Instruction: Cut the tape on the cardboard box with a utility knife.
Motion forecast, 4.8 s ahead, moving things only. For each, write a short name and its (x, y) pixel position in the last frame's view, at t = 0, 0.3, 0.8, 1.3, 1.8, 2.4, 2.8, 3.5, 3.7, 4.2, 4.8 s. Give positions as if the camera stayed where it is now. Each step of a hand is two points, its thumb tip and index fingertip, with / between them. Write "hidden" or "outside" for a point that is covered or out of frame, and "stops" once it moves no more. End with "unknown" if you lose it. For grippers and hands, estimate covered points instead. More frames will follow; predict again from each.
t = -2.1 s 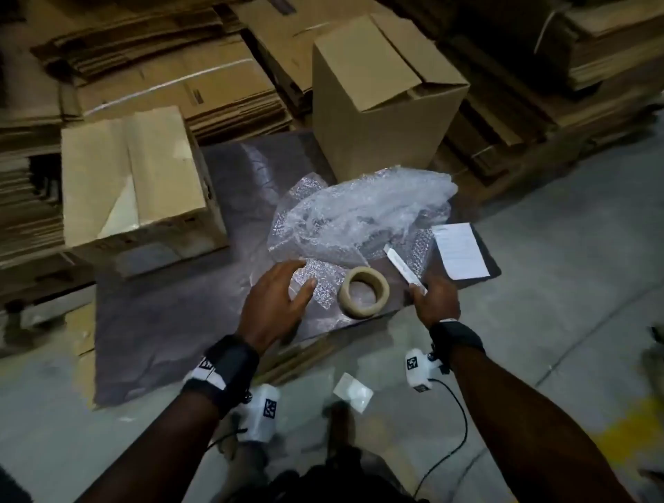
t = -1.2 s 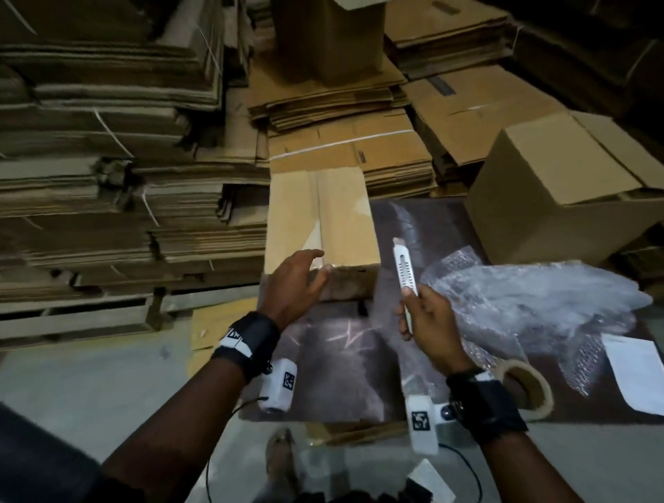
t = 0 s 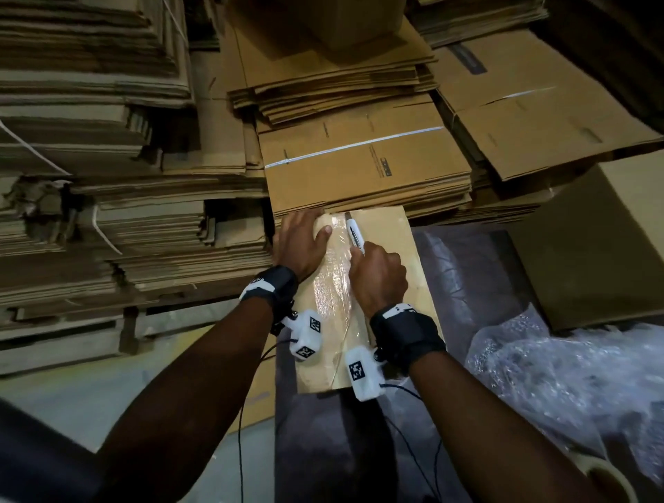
white utility knife: (357, 238) (357, 239) (362, 281) (380, 334) (390, 381) (404, 407) (418, 451) outside (457, 494) (428, 482) (421, 479)
small cardboard box with clear tape: (351, 296) (352, 297) (355, 292) (365, 309) (364, 324) (366, 335) (368, 338) (369, 342) (368, 339) (368, 331) (364, 334)
left hand: (326, 227)/(321, 213) (325, 227)/(321, 213) (323, 229)/(320, 213) (340, 281)/(331, 248) (353, 334)/(335, 293) (365, 420)/(345, 366) (365, 422)/(344, 368) (404, 428)/(393, 396) (435, 443)/(405, 394) (427, 416)/(408, 390) (382, 439)/(389, 380)
right hand: (354, 248)/(362, 252) (355, 251)/(364, 255) (362, 292)/(372, 296) (382, 348)/(393, 349) (395, 398)/(405, 397) (406, 423)/(415, 422) (422, 468)/(432, 461) outside outside (423, 493)/outside (419, 496)/outside

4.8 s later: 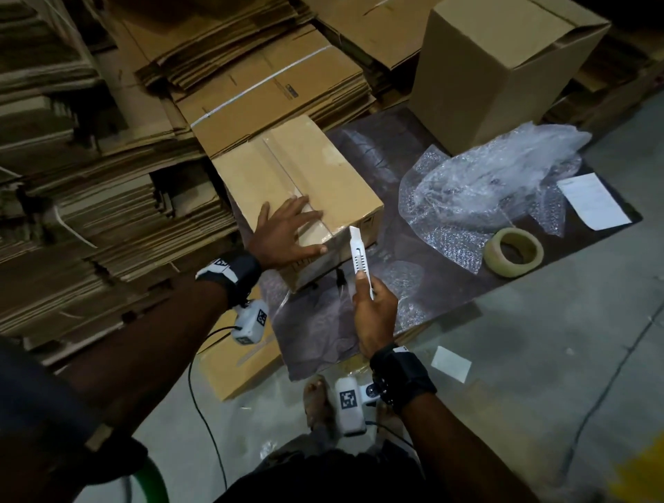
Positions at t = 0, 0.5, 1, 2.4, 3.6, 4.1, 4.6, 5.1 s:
white utility knife: (360, 260) (360, 250) (363, 252) (347, 259) (373, 243) (350, 220) (378, 127) (340, 116)
small cardboard box with clear tape: (299, 197) (299, 193) (300, 192) (297, 192) (305, 199) (306, 206) (300, 179) (308, 204)
left hand: (325, 247)/(321, 211) (327, 238)/(320, 211) (326, 238)/(319, 212) (310, 246)/(305, 238) (359, 251)/(348, 252) (244, 186)/(241, 187) (247, 219)/(246, 208) (297, 252)/(303, 270)
right hand: (363, 272)/(354, 292) (360, 261)/(350, 276) (362, 262)/(351, 272) (351, 268)/(346, 283) (378, 256)/(372, 276) (349, 238)/(343, 241) (382, 144)/(374, 160) (348, 126)/(345, 136)

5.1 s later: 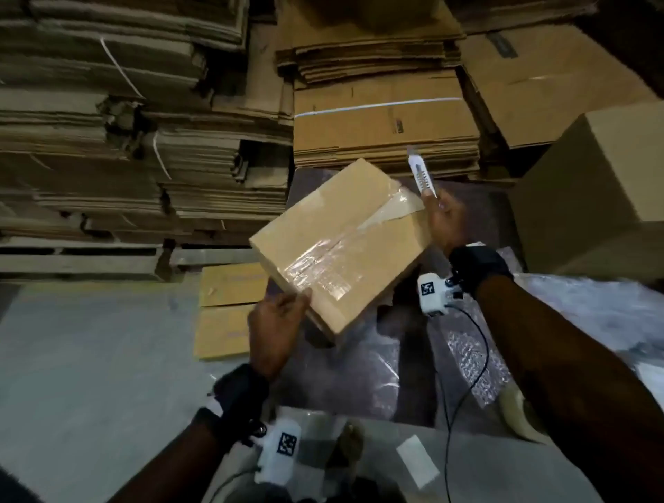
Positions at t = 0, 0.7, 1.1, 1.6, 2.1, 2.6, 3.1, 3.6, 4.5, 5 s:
white utility knife: (422, 177) (394, 254) (429, 285) (371, 329) (368, 325) (363, 324) (356, 334) (352, 332) (340, 334) (330, 338)
small cardboard box with clear tape: (342, 247) (330, 237) (332, 240) (336, 240) (336, 243) (334, 246) (333, 247) stops
left hand: (304, 289)/(302, 307) (276, 266)/(272, 279) (315, 281)/(303, 265) (340, 299)/(329, 283) (323, 307)/(325, 284) (322, 305)/(312, 296) (324, 299)/(316, 290) (318, 299)/(325, 284) (319, 302)/(323, 290) (316, 300)/(317, 294)
right hand: (425, 191)/(418, 198) (391, 273)/(377, 280) (417, 301)/(401, 313) (365, 341)/(346, 361) (362, 336)/(344, 353) (357, 335)/(341, 347) (356, 343)/(335, 365) (349, 341)/(332, 364) (331, 348)/(313, 367) (330, 347)/(309, 374)

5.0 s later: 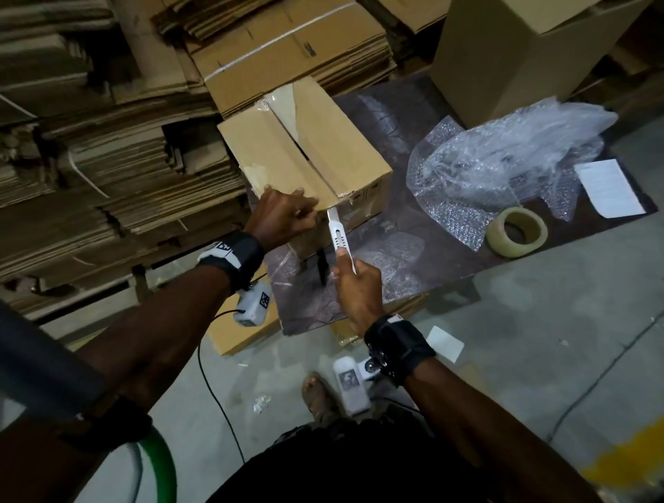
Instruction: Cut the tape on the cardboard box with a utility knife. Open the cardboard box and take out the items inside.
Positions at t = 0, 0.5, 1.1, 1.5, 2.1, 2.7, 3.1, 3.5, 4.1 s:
white utility knife: (339, 239) (364, 234) (439, 227) (581, 199) (539, 217) stops
small cardboard box with clear tape: (305, 166) (307, 165) (318, 162) (323, 163) (329, 160) (308, 158) (295, 149) (305, 154) (314, 153)
shiny colorful pack of pens: hidden hidden hidden hidden hidden (288, 131) (288, 131) (288, 131) (317, 125)
left hand: (313, 213)/(310, 213) (309, 217)/(310, 201) (317, 218)/(312, 212) (321, 213)/(312, 208) (325, 208)/(312, 206) (265, 203)/(245, 181) (218, 228)/(206, 210) (289, 194)/(251, 217) (257, 176)/(224, 165)
right hand: (342, 246)/(335, 274) (369, 251)/(358, 268) (443, 242)/(437, 238) (579, 217)/(574, 215) (559, 205)/(554, 221) (303, 192)/(331, 150) (348, 117)/(351, 97) (366, 139)/(387, 127) (348, 173)/(373, 133)

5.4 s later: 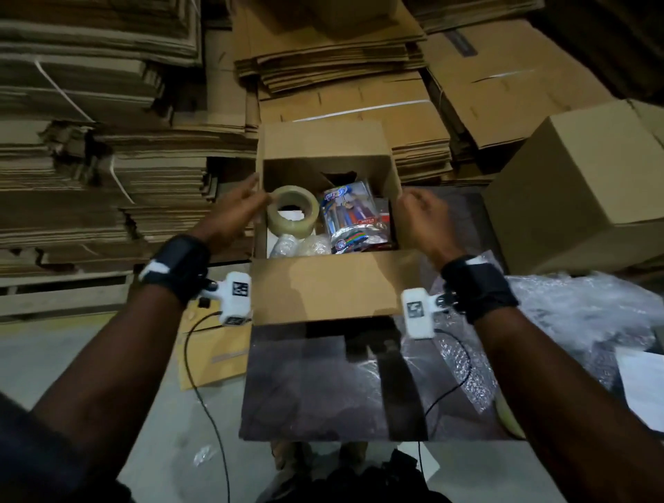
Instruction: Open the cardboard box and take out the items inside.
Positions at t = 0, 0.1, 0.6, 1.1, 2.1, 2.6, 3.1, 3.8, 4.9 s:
clear packing tape roll: (293, 212) (293, 212) (293, 212) (293, 212) (305, 197) (297, 216) (295, 407) (282, 380) (280, 382)
shiny colorful pack of pens: (354, 218) (354, 218) (354, 218) (354, 218) (361, 205) (391, 235) (383, 419) (375, 381) (379, 383)
red and grey retail pack: (383, 220) (383, 220) (383, 220) (383, 220) (383, 220) (383, 220) (383, 220) (383, 220) (365, 234)
round bubble-wrapped bundle: (314, 246) (314, 246) (314, 246) (314, 246) (314, 246) (314, 246) (314, 246) (314, 246) (336, 242)
left hand: (272, 194)/(264, 172) (240, 192)/(240, 164) (295, 278)/(240, 224) (299, 224)/(281, 208) (309, 218)/(310, 208) (292, 252)/(304, 231) (285, 470)/(306, 446) (297, 426)/(297, 390) (335, 251)/(330, 227)
right hand: (402, 196)/(400, 195) (435, 185)/(429, 174) (374, 276)/(396, 215) (369, 220)/(375, 201) (357, 203)/(363, 210) (388, 233)/(386, 228) (386, 432)/(379, 411) (376, 388)/(408, 377) (356, 240)/(372, 230)

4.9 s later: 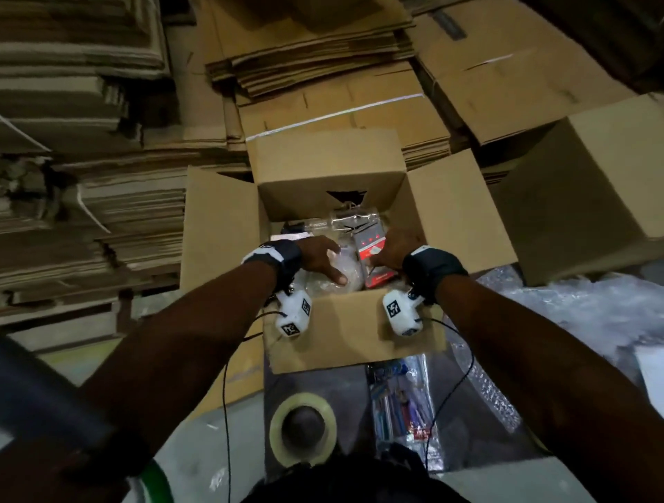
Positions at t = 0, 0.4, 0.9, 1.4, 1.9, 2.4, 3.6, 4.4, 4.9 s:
red and grey retail pack: (373, 254) (378, 242) (460, 255) (480, 415) (458, 404) (465, 422) stops
round bubble-wrapped bundle: (345, 269) (343, 258) (356, 269) (411, 464) (409, 422) (403, 422) stops
round bubble-wrapped bundle: hidden hidden (392, 267) (392, 267) (392, 267) (392, 267) (365, 251) (480, 436) (464, 423)
slim bubble-wrapped item: (298, 277) (298, 277) (298, 277) hidden hidden hidden (303, 251) (337, 488) (302, 455)
left hand: (347, 281)/(336, 249) (348, 275)/(338, 253) (363, 292)/(367, 252) outside/(413, 454) (428, 451)/(405, 399) (391, 365)/(373, 320) (321, 247)/(309, 243) (346, 465)/(330, 463) (316, 431)/(295, 436)
right hand: (366, 265)/(381, 250) (374, 245)/(378, 245) (472, 273)/(451, 258) (498, 446)/(486, 430) (468, 418)/(489, 437) (443, 303)/(446, 291) (357, 256)/(364, 240) (481, 456)/(481, 409) (458, 430)/(462, 396)

